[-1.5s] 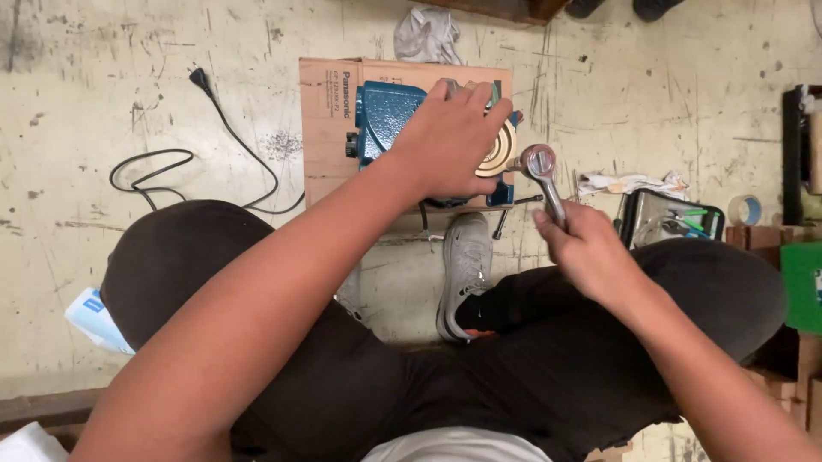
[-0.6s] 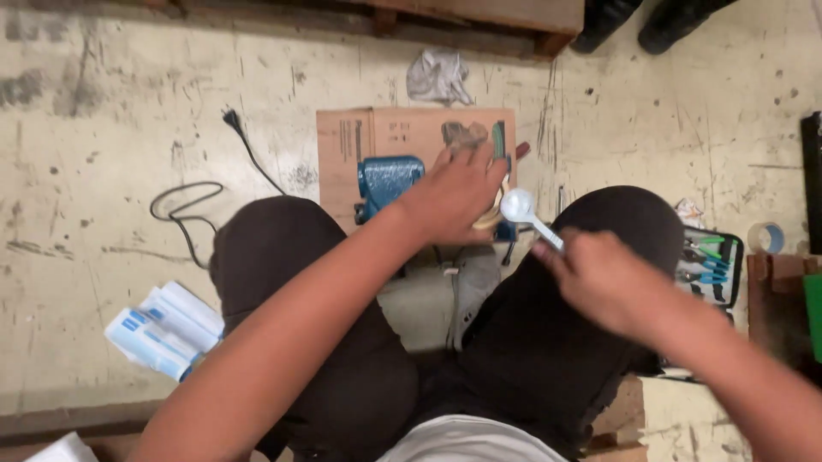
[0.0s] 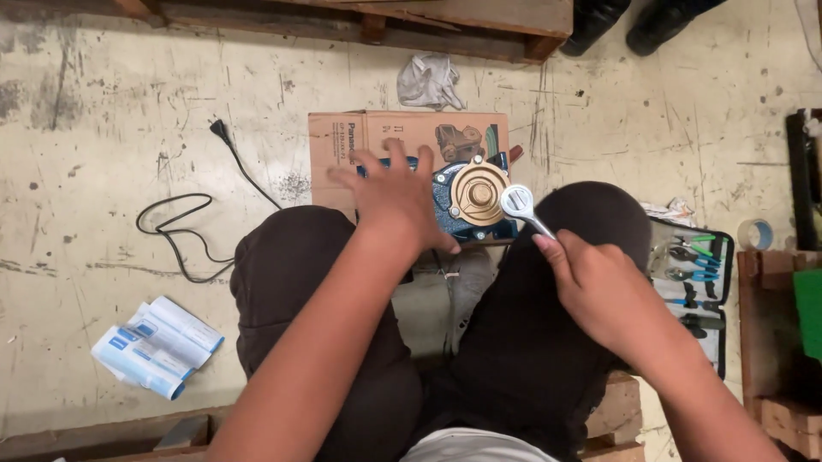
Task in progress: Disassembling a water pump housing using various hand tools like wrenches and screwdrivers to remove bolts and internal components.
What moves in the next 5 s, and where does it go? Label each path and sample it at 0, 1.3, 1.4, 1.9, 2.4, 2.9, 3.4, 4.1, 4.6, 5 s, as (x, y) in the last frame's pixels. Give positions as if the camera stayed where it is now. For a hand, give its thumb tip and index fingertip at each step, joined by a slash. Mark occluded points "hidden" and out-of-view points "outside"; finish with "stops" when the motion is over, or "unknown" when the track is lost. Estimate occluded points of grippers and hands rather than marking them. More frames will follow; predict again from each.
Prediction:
chrome ratchet wrench: (546, 231) (535, 158) (534, 163) (530, 144) (467, 124) (546, 46) (572, 228) (549, 248) (563, 231) (548, 187)
left hand: (455, 253)/(419, 153) (434, 248)/(418, 143) (428, 249)/(416, 144) (425, 253)/(424, 168) (431, 259)/(434, 168) (436, 257)/(438, 164) (440, 250)/(435, 157) (435, 255)/(444, 167) (425, 262)/(441, 174) (412, 256)/(439, 184)
right hand: (543, 240)/(556, 265) (542, 137)/(576, 203) (544, 144)/(577, 200) (528, 136)/(586, 165) (416, 115)/(441, 92) (541, 79)/(594, 71) (571, 245)/(600, 268) (535, 271)/(561, 287) (559, 258)/(591, 260) (564, 169)/(578, 151)

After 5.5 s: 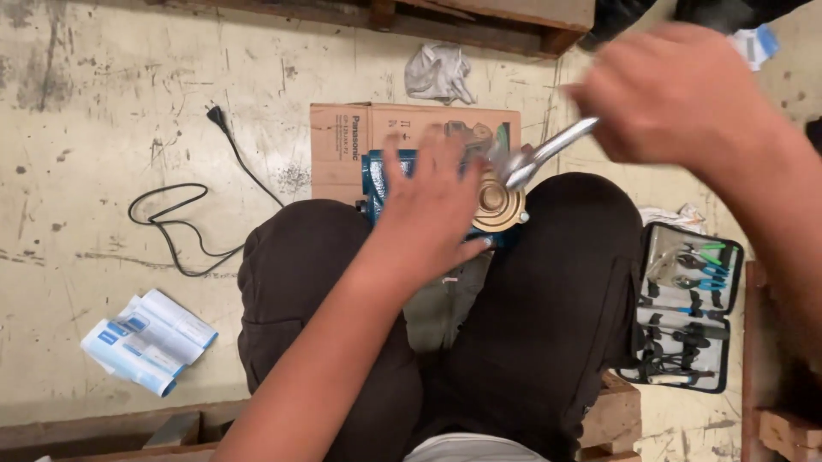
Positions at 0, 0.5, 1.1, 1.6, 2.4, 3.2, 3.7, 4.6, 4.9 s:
chrome ratchet wrench: (570, 136) (729, 292) (637, 242) (583, 243) (568, 246) (568, 262) (578, 247) (519, 180) (546, 120)
blue water pump with brass cover: (444, 203) (445, 207) (475, 209) (454, 198) stops
left hand: (487, 247)/(473, 167) (524, 214)/(515, 214) (521, 201)/(520, 197) (460, 172)/(436, 166) (424, 228)/(465, 175) (443, 229)/(472, 165) (448, 222)/(476, 158) (446, 222)/(471, 181) (429, 238)/(468, 173)
right hand: (584, 93)/(603, 100) (689, 290)/(700, 334) (639, 263)/(651, 270) (579, 265)/(598, 280) (561, 274)/(579, 288) (555, 280)/(568, 302) (577, 274)/(595, 284) (470, 153)/(482, 147) (553, 138)/(589, 137)

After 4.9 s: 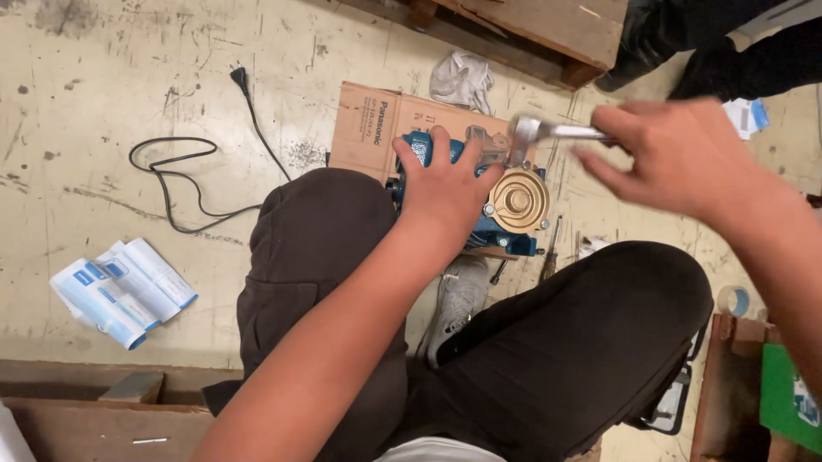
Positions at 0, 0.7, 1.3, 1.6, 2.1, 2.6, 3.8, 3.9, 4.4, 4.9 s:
chrome ratchet wrench: (578, 132) (586, 174) (573, 182) (566, 199) (578, 182) (592, 150) (573, 230) (572, 232) (542, 253) (536, 252)
left hand: (444, 227)/(493, 171) (435, 221)/(493, 166) (435, 217)/(491, 168) (533, 199)/(548, 134) (509, 161)/(562, 136) (520, 167)/(556, 125) (537, 193)/(558, 168) (540, 197)/(556, 174) (520, 194)/(503, 203) (494, 194)/(496, 199)
right hand: (583, 150)/(614, 155) (589, 184)/(599, 188) (570, 200)/(590, 220) (562, 217)/(588, 232) (574, 200)/(599, 207) (615, 120)/(636, 169) (586, 257)/(612, 265) (583, 252)/(606, 259) (533, 292)/(551, 290) (527, 275)/(532, 301)

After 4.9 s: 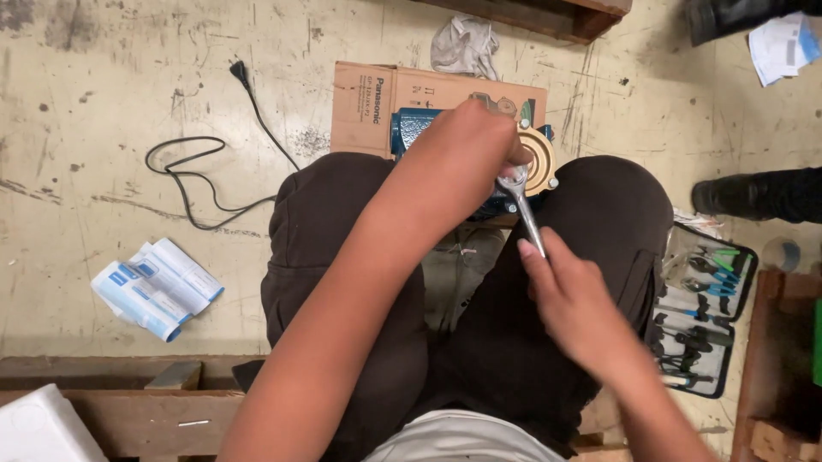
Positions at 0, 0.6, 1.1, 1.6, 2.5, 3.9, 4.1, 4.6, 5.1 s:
chrome ratchet wrench: (530, 225) (535, 227) (535, 237) (534, 223) (540, 220) (518, 134) (552, 167) (555, 168) (518, 124)
left hand: (481, 167)/(478, 173) (509, 185)/(493, 191) (511, 216)/(487, 233) (497, 165)/(498, 175) (474, 187)/(504, 189) (520, 165)/(504, 123) (487, 179)/(498, 136) (509, 181)/(515, 155) (513, 191)/(481, 195)
right hand: (523, 249)/(530, 275) (538, 253)/(554, 265) (549, 225)/(584, 203) (538, 254)/(540, 281) (535, 237)/(569, 265) (523, 154)/(553, 124) (589, 174)/(611, 175) (584, 182)/(593, 162) (566, 95)/(528, 109)

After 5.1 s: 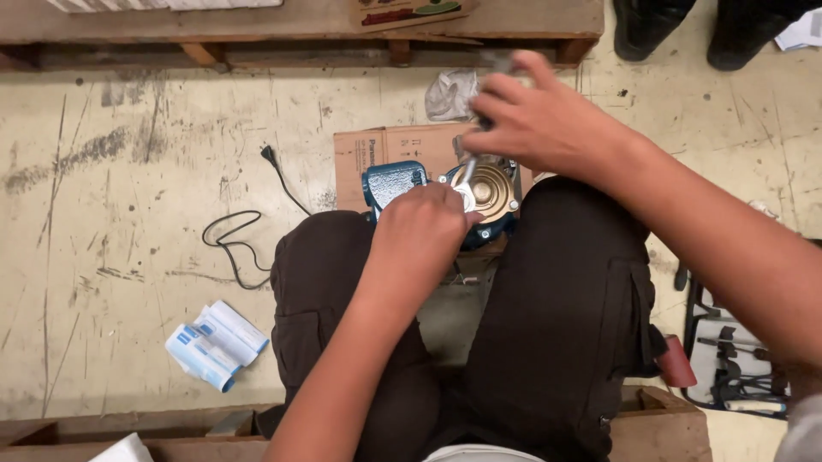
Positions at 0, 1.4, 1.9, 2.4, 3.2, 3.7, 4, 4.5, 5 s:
chrome ratchet wrench: (474, 157) (595, 217) (591, 229) stops
black Y-shaped socket wrench: hidden (564, 229) (551, 238) (690, 119) (443, 146) (483, 108) (491, 126) (491, 158) (518, 41)
blue water pump with brass cover: (442, 203) hidden (462, 205) (462, 206) (438, 217) (450, 209) stops
right hand: (511, 124)/(477, 143) (593, 230)/(596, 225) (544, 239)/(548, 239) (650, 130)/(657, 106) (469, 151)/(473, 153) (524, 105)/(481, 85) (538, 124)/(499, 109) (517, 144)/(488, 108) (579, 39)/(548, 36)

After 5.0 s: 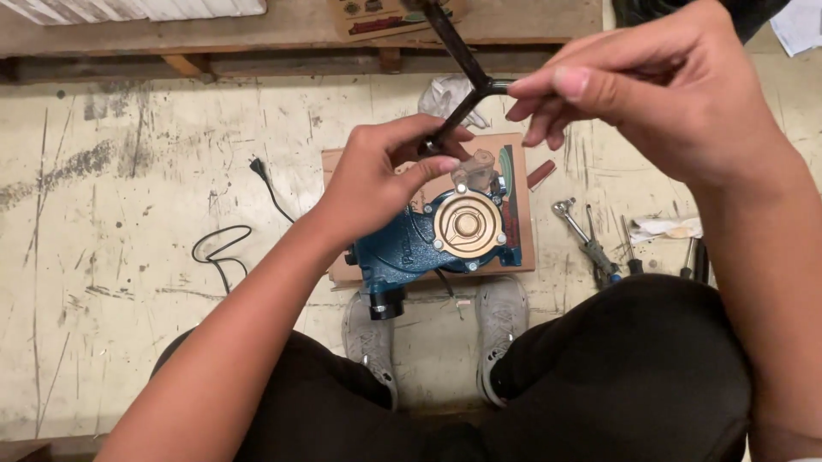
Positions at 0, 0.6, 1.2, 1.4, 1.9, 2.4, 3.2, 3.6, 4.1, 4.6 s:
black Y-shaped socket wrench: (485, 87) (481, 110) (470, 161) (473, 163) (461, 182) (457, 163) (476, 176) (470, 179) (475, 174) (460, 177)
left hand: (460, 166)/(466, 131) (432, 102)/(414, 64) (452, 208)/(423, 190) (418, 204)/(439, 166) (478, 203)/(449, 192) (467, 202)/(462, 192) (469, 203)/(475, 179) (471, 194)/(465, 180) (472, 189)/(474, 178) (455, 184)/(479, 183)
right hand: (552, 88)/(519, 81) (474, 135)/(468, 133) (475, 171)/(458, 177) (469, 175)/(453, 182) (532, 104)/(480, 126) (475, 115)/(488, 77) (489, 176)/(473, 172) (452, 179)/(463, 137) (462, 148)/(426, 112) (477, 149)/(418, 170)

